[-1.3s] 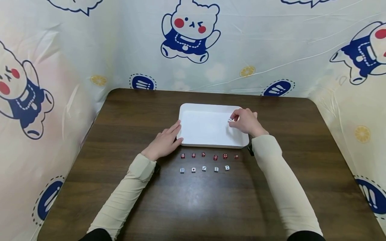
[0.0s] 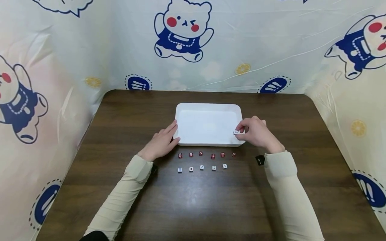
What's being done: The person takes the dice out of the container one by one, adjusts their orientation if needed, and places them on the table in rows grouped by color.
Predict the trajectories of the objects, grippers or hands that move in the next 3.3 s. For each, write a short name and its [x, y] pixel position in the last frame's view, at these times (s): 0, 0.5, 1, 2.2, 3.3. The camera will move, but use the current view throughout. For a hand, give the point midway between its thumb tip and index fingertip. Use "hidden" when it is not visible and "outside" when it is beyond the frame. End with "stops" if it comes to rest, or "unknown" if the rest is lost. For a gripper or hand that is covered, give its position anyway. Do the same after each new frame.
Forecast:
white die: [236, 133] [239, 144] [240, 152] [236, 166] hidden
right hand: [231, 135] [235, 146] [236, 154] [232, 168] unknown

